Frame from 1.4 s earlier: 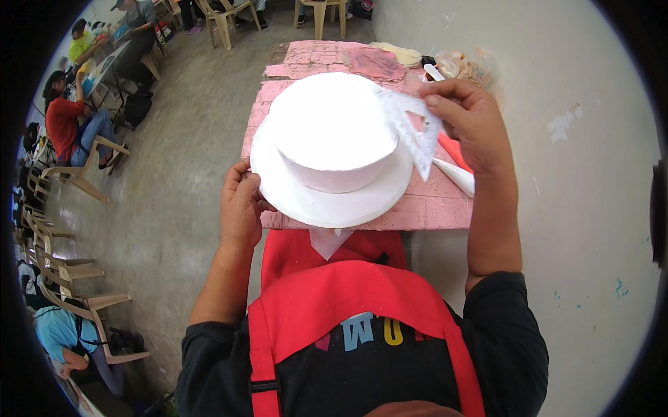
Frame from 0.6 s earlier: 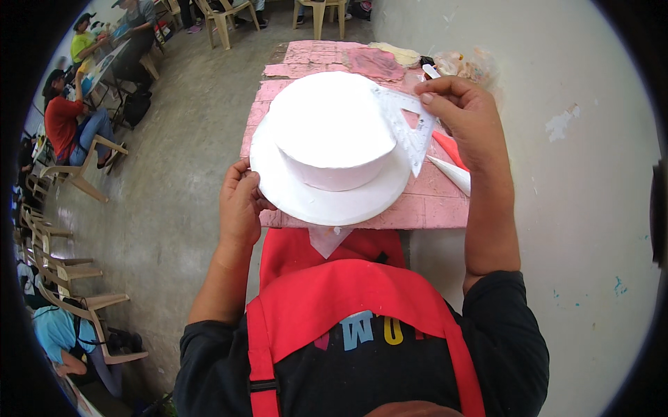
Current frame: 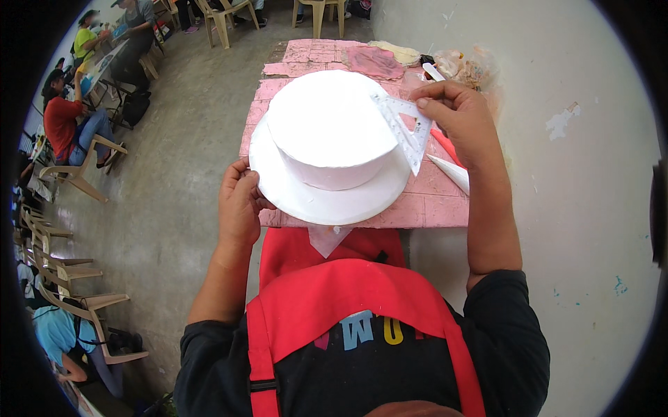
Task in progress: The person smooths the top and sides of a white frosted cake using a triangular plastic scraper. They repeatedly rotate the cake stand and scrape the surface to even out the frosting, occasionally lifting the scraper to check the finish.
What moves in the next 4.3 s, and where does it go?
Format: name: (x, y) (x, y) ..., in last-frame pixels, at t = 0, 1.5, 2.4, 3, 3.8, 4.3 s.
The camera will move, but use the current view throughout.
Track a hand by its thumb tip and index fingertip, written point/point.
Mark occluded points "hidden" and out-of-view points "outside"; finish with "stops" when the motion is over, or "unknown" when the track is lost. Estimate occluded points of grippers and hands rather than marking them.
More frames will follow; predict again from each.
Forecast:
clear triangular plastic scraper: (407, 125) (392, 98) (374, 85) (379, 85) (435, 80) (392, 98)
left hand: (253, 172)/(255, 159) (252, 173)/(253, 160) (253, 171)/(255, 159) (253, 172)/(254, 159) (264, 184)/(259, 166) (260, 147)/(262, 130)
right hand: (421, 103)/(417, 94) (405, 80)/(401, 74) (377, 65)/(374, 61) (385, 61)/(381, 58) (444, 62)/(437, 58) (395, 72)/(386, 70)

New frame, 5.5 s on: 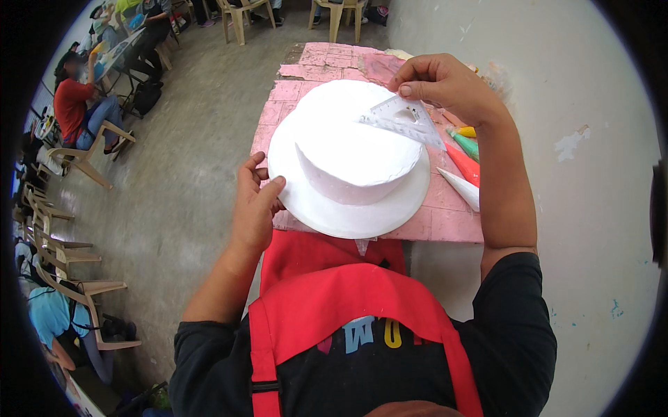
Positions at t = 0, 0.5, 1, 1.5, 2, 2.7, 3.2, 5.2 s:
clear triangular plastic scraper: (404, 120) (400, 74) (389, 100) (382, 91) (376, 81) (395, 97) (402, 103) (368, 86)
right hand: (402, 93)/(395, 87) (399, 56)/(395, 54) (384, 77)/(377, 72) (377, 65)/(370, 59) (373, 60)/(368, 57) (390, 73)/(384, 69) (402, 76)/(394, 70) (363, 61)/(360, 58)

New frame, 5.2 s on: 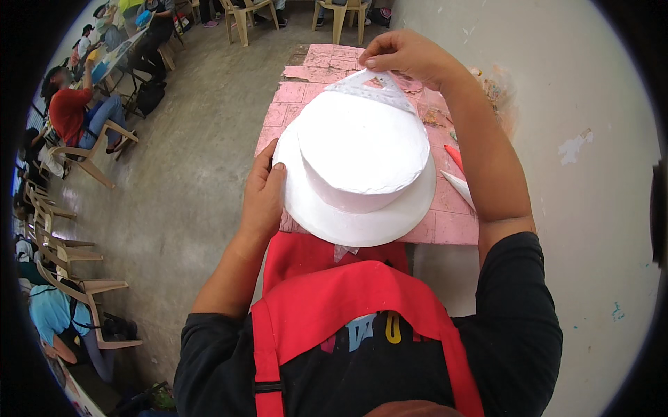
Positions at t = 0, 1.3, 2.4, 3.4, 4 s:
clear triangular plastic scraper: (373, 89) (373, 130) (421, 144) (434, 129) (433, 135)
left hand: (279, 166)/(282, 143) (279, 165)/(282, 143) (278, 167)/(283, 146) (278, 149)/(283, 138) (281, 181)/(278, 153)
right hand: (368, 64)/(364, 60) (369, 99)/(362, 93) (428, 115)/(424, 107) (441, 105)/(436, 102) (437, 111)/(431, 106)

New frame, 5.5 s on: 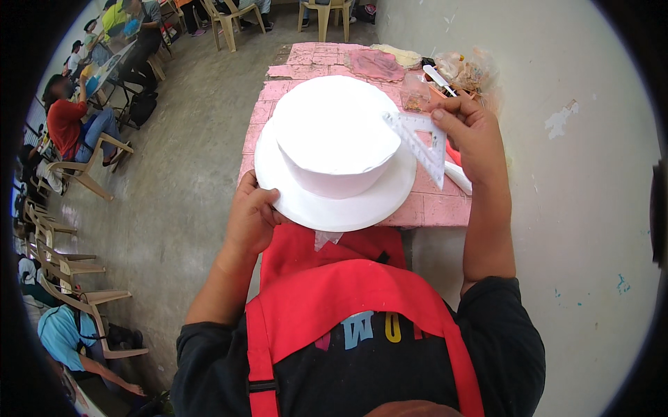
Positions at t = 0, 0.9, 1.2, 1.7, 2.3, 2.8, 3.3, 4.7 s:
clear triangular plastic scraper: (423, 140) (416, 124) (416, 103) (407, 121) (406, 125) (448, 84) (493, 128) (409, 191)
white frosted cake on round stand: (335, 152) (330, 151) (329, 149) (326, 151) (327, 153) (332, 149) (330, 143) (343, 136)
left hand: (273, 192)/(276, 168) (262, 179)/(264, 156) (257, 162)/(256, 145) (253, 151)/(257, 139) (259, 135)/(264, 126) (261, 147)/(269, 134) (267, 181)/(276, 158) (288, 173)/(303, 159)
right hand: (435, 111)/(432, 103) (425, 98)/(418, 94) (424, 77)/(417, 75) (411, 96)/(406, 94) (410, 94)/(403, 92) (471, 83)/(466, 68) (498, 145)/(501, 138) (411, 214)/(419, 203)

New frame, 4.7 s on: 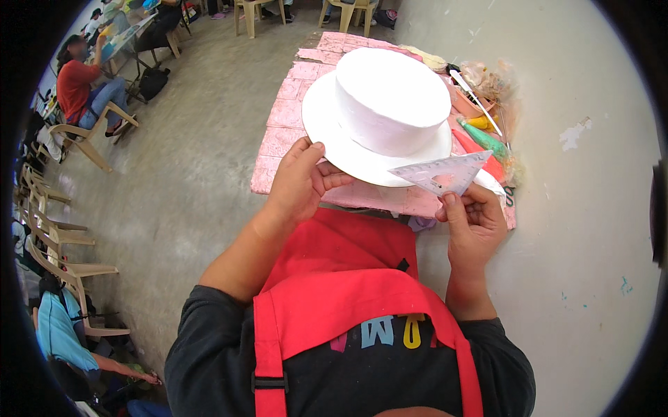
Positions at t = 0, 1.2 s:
clear triangular plastic scraper: (447, 174) (386, 137)
left hand: (322, 144)/(337, 134) (388, 193)/(391, 174)
right hand: (448, 197)/(455, 187) (390, 167)/(405, 146)

